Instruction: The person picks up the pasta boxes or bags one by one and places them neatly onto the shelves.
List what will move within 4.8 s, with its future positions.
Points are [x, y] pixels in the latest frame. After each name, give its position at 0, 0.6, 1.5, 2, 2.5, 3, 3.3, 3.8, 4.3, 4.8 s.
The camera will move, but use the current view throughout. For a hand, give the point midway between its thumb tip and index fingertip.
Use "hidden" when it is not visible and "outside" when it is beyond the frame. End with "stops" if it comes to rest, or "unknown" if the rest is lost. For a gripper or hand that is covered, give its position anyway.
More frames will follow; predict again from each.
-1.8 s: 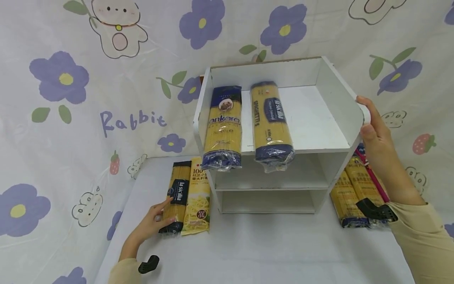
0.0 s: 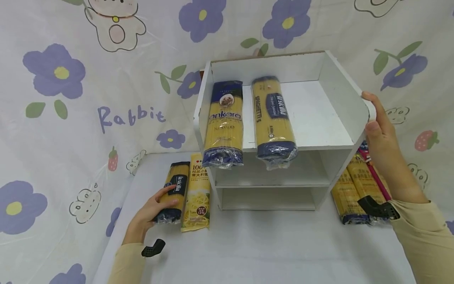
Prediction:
navy-ended La Sicilia spaghetti bag: [174, 192] [174, 194] [164, 161] [159, 138] [179, 127] [228, 130] [272, 137] [315, 144] [327, 141] [333, 143]
left hand: [185, 188] [184, 193] [179, 168] [176, 155] [196, 152] [242, 165] [278, 171] [321, 174] [337, 169] [344, 169]

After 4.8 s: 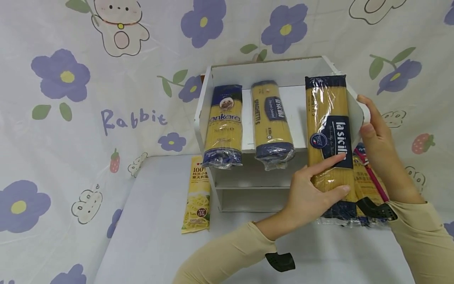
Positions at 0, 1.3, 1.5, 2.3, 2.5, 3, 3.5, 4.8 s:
navy-ended La Sicilia spaghetti bag: [330, 144] [329, 148] [329, 148] [326, 144] [326, 142] [325, 138] stops
left hand: [340, 169] [341, 162] [341, 169] [335, 172] [334, 168] [335, 163] [335, 163] [355, 207]

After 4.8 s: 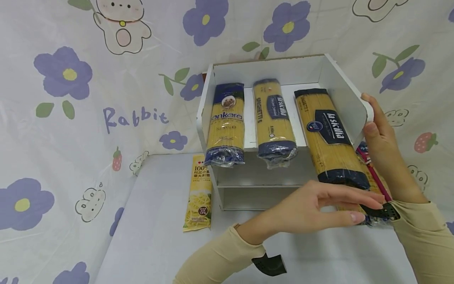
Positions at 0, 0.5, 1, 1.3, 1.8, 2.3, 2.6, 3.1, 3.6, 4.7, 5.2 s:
navy-ended La Sicilia spaghetti bag: [328, 134] [325, 126] [320, 115] stops
left hand: [358, 205] [354, 187] [346, 167] [348, 175] [311, 206] [189, 175] [192, 177] [203, 199] [207, 199] [207, 192] [206, 196]

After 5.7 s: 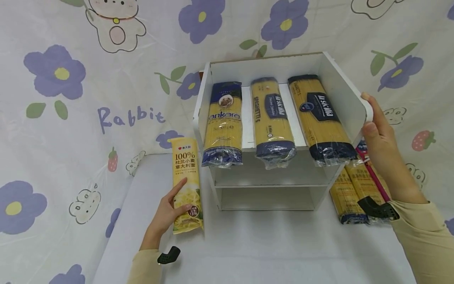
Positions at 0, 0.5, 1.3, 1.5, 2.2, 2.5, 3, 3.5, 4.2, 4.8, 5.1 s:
pale yellow 100% durum pasta bag: [187, 185] [169, 156] [166, 135] [172, 134] [208, 144] [229, 154] [253, 177] [261, 199] [258, 209] [254, 205] [249, 200]
left hand: [196, 187] [184, 172] [185, 171] [190, 175] [203, 186] [212, 193] [222, 197] [225, 205] [233, 212] [236, 209] [236, 204]

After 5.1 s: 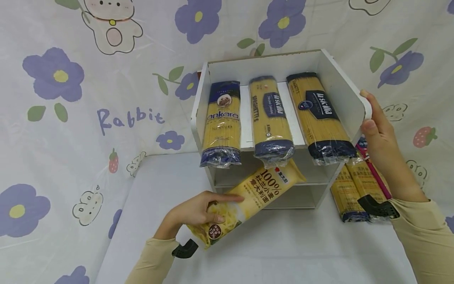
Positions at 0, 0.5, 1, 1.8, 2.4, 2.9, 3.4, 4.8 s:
pale yellow 100% durum pasta bag: [248, 200] [240, 193] [233, 188] [232, 188] [232, 188] [231, 183] [231, 183] [233, 177]
left hand: [236, 204] [237, 196] [238, 191] [238, 189] [238, 188] [237, 184] [238, 204] [251, 225]

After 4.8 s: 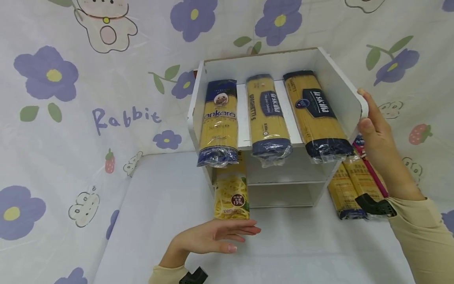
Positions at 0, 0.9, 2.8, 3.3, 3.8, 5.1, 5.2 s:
left hand: [249, 224] [243, 208] [191, 121] [199, 119] stops

